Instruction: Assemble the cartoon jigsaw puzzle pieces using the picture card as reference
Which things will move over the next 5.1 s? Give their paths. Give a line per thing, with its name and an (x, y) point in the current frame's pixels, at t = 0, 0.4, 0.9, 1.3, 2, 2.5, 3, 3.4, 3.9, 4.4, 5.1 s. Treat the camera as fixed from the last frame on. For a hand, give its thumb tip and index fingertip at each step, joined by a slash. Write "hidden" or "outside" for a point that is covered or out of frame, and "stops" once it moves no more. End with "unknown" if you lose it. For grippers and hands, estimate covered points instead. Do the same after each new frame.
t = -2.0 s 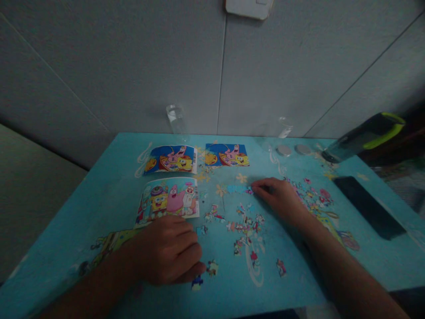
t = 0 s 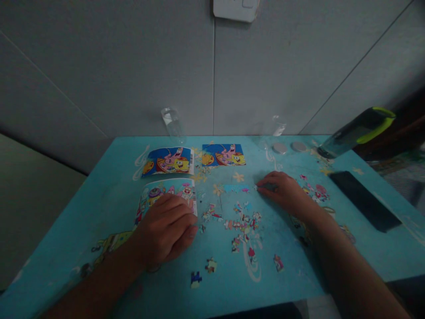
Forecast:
left hand: (192, 224)/(196, 226) (187, 218)/(192, 223) (198, 235)/(190, 238) (205, 250)/(189, 249) (204, 250)/(188, 250) (204, 251)/(188, 250) (205, 251)/(189, 250) (206, 253)/(189, 250) (206, 252)/(189, 250) (205, 252)/(189, 250) (209, 259)/(190, 257)
right hand: (260, 189)/(257, 187) (261, 190)/(257, 187) (260, 190)/(256, 186) (260, 189)/(256, 186) (263, 185)/(258, 184) (263, 184)/(258, 183) (259, 188)/(254, 187) (259, 187)/(254, 186) (259, 187)/(253, 187) (269, 178)/(263, 173) (267, 181)/(262, 177)

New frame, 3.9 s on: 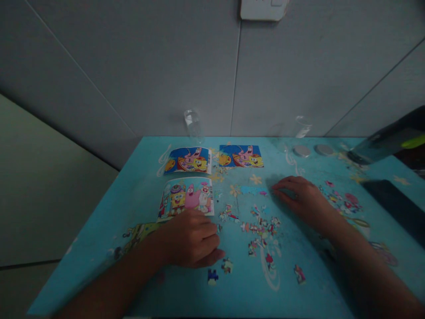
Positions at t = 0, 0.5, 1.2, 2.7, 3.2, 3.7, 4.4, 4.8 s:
right hand: (278, 191)/(272, 190) (290, 182)/(283, 177) (287, 185)/(281, 181) (278, 192)/(273, 185) (287, 197)/(278, 186) (283, 196)/(278, 191) (278, 194)/(278, 190) (279, 194)/(278, 190)

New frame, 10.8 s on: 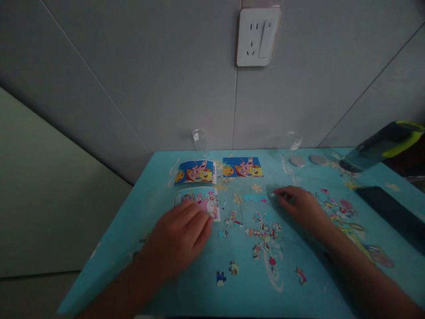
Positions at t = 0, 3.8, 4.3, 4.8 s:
left hand: (214, 224)/(217, 217) (217, 216)/(220, 216) (217, 217)/(221, 218) (221, 218)/(222, 218)

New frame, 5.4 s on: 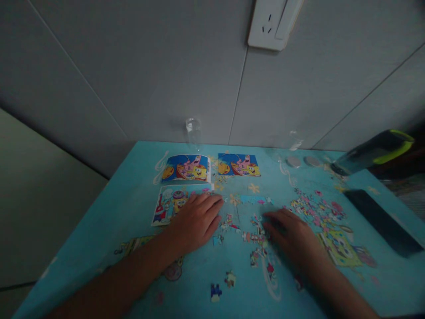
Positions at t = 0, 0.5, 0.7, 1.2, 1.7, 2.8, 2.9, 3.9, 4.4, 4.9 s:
small light-blue jigsaw piece: (269, 200) (269, 200) (269, 200) (269, 200) (269, 200) (269, 200) (269, 200) (270, 201) (240, 202) (229, 200)
small light-blue jigsaw piece: hidden (227, 202) (227, 202) (229, 202) (226, 204) (225, 210) stops
right hand: (270, 223)/(264, 218) (235, 201)/(228, 202) (233, 203)/(229, 203) (236, 204)/(232, 203) (232, 206)/(227, 205) (233, 212)/(224, 209) (236, 209)/(226, 206) (274, 201)/(272, 199) (247, 203)/(244, 204) (237, 204)/(232, 203)

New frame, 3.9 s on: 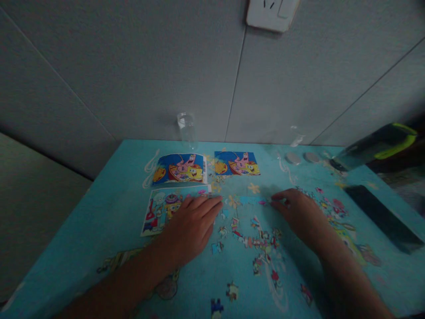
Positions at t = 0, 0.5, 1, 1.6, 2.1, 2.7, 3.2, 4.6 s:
small light-blue jigsaw piece: (270, 201) (239, 204) (227, 203) (225, 204) (224, 206) (224, 204) (231, 203) hidden
left hand: (212, 219)/(225, 207) (211, 220)/(227, 207) (212, 220)/(226, 206) (214, 220)/(226, 205) (213, 220)/(226, 206) (213, 219)/(226, 205) (213, 217)/(225, 201) (221, 236)/(236, 223)
right hand: (274, 201)/(272, 199) (248, 205)/(244, 205) (237, 207)/(231, 205) (232, 211)/(227, 211) (231, 211)/(227, 211) (231, 211)/(227, 210) (237, 203)/(236, 204) outside/(358, 227)

